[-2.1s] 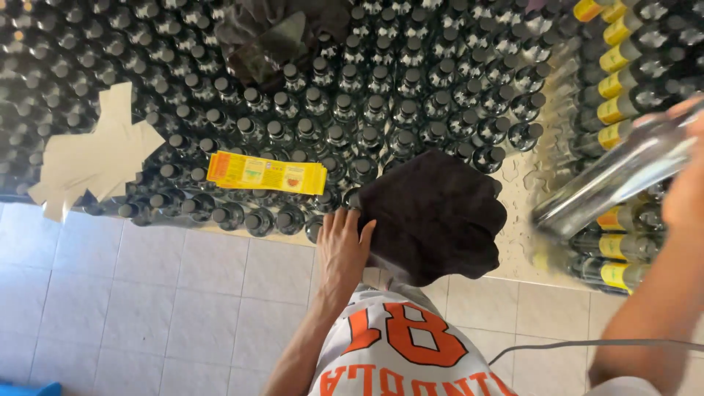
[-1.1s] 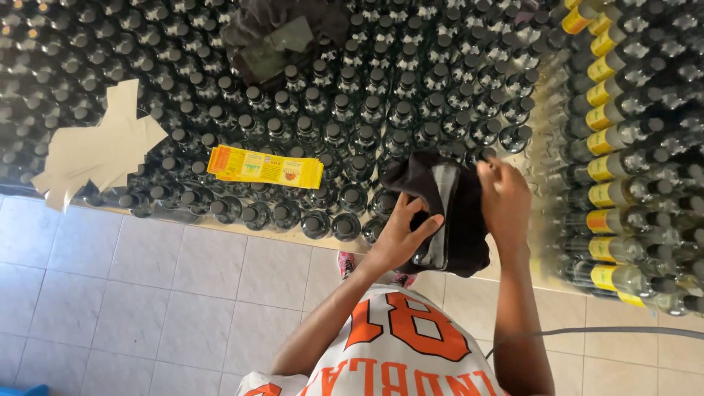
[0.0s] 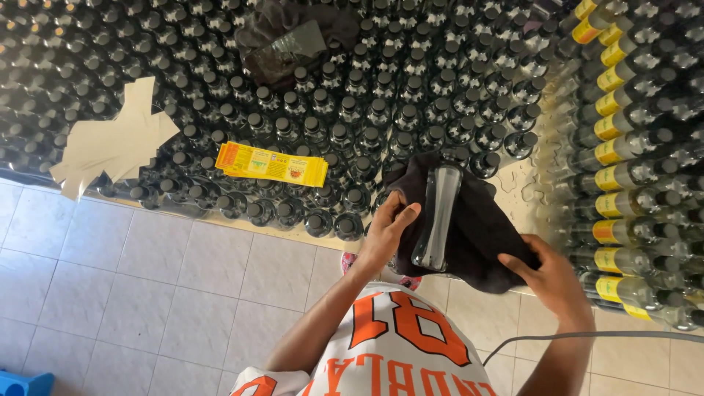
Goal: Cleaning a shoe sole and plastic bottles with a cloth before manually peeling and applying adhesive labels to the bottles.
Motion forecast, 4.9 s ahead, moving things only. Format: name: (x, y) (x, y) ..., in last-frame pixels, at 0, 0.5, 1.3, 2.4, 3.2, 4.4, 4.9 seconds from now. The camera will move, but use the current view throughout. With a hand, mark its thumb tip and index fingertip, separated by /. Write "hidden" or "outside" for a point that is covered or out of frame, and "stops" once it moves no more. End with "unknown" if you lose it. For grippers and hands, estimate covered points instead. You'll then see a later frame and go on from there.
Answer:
black cloth: (460, 223) (460, 222) (460, 224) (461, 223) (435, 212) (435, 216) (439, 210)
left hand: (415, 209)/(408, 217) (413, 209)/(408, 216) (412, 206)/(412, 217) (411, 205)/(414, 219) (421, 220)/(424, 220) (429, 241)/(434, 216) (431, 224)/(428, 196)
right hand: (502, 259)/(514, 243) (536, 257)/(532, 237) (544, 217)/(518, 225) (523, 224)/(522, 215) (438, 222)/(439, 195) (442, 211)/(446, 174) (435, 246)/(438, 213)

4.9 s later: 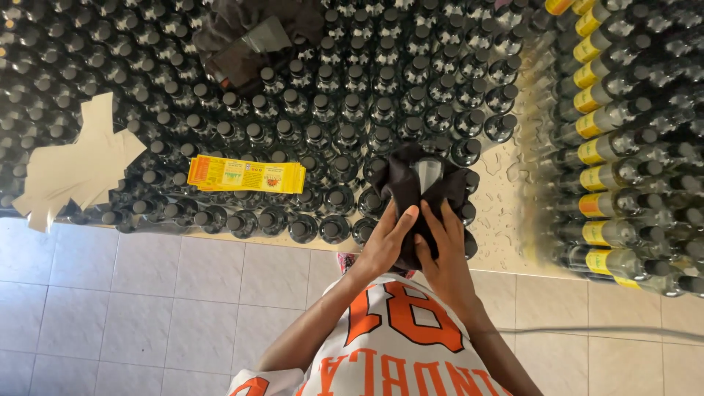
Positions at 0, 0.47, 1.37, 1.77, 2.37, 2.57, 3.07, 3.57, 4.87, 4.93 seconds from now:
black cloth: (421, 201) (416, 209) (412, 210) (417, 209) (413, 211) (411, 210) (406, 213) (404, 212) (394, 219) (394, 219)
yellow adhesive label: (248, 175) (248, 175) (248, 175) (248, 175) (248, 175) (248, 175) (248, 175) (247, 175) (453, 250) (459, 253)
left hand: (414, 216)/(410, 188) (404, 206)/(398, 198) (400, 206)/(397, 206) (363, 204)/(359, 198) (339, 207)/(340, 184) (335, 209)/(334, 184) (284, 199)/(277, 175) (276, 195)/(277, 179) (441, 254)/(433, 231) (438, 252)/(432, 228)
right hand: (420, 238)/(421, 204) (420, 213)/(445, 176) (426, 217)/(433, 189) (501, 213)/(496, 202) (501, 222)/(506, 200) (504, 230)/(509, 209) (510, 234)/(514, 216) (502, 235)/(494, 226) (434, 255)/(458, 218) (442, 256)/(467, 216)

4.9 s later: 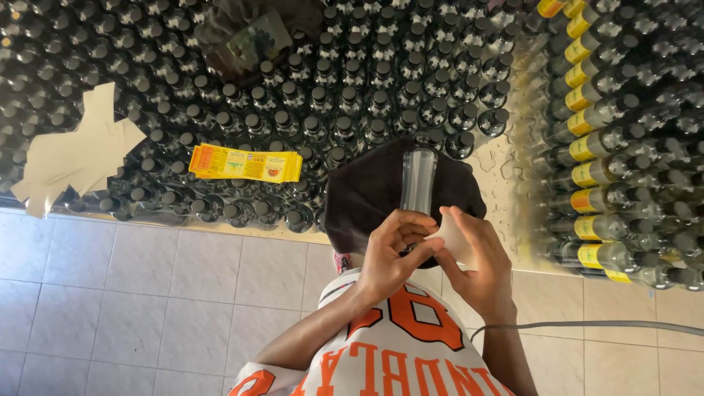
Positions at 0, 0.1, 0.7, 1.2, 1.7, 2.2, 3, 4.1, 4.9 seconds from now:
yellow adhesive label: (453, 238) (459, 240) (540, 215) (451, 217) (487, 251) (471, 200) (462, 218) (485, 244) (458, 230)
left hand: (441, 244)/(433, 221) (438, 241)/(432, 218) (476, 299)/(495, 265) (453, 244)/(451, 243) (501, 252)/(512, 244) (403, 210)/(430, 179) (460, 223)/(458, 232) (462, 236)/(464, 223) (429, 212)/(429, 194)
right hand: (435, 244)/(458, 207) (442, 245)/(467, 205) (529, 233)/(558, 186) (428, 225)/(467, 187) (373, 285)/(367, 242) (371, 333)/(351, 247) (450, 226)/(471, 194) (479, 226)/(478, 213) (486, 244)/(487, 252)

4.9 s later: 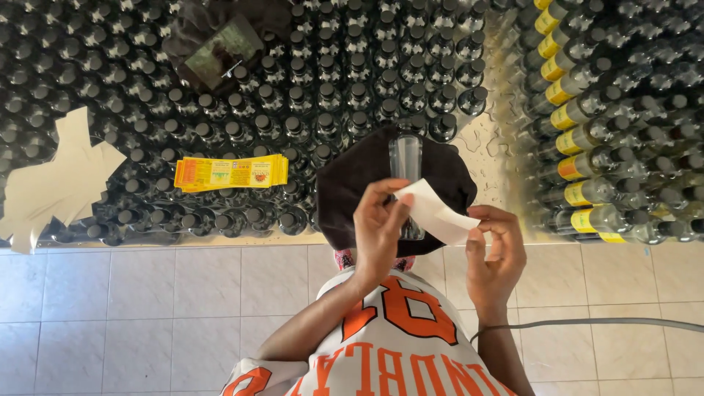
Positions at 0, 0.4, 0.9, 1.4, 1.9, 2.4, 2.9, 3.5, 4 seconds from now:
yellow adhesive label: (438, 213) (435, 231) (475, 204) (435, 217) (434, 182) (511, 168) (538, 180) (405, 216) (347, 226)
white label backing paper: hidden hidden hidden hidden (314, 191) (7, 197) hidden hidden hidden
left hand: (409, 199)/(408, 182) (435, 222)/(425, 189) (454, 247)/(454, 207) (420, 207)/(446, 221) (253, 186)/(271, 168) outside outside (399, 231)/(388, 206) (331, 225)/(323, 210)
right hand: (469, 224)/(471, 231) (463, 227)/(464, 215) (505, 220)/(507, 217) (452, 228)/(440, 220) (492, 189)/(487, 190) (547, 179)/(542, 170) (573, 198)/(572, 195) (424, 220)/(413, 212) (380, 194)/(431, 159)

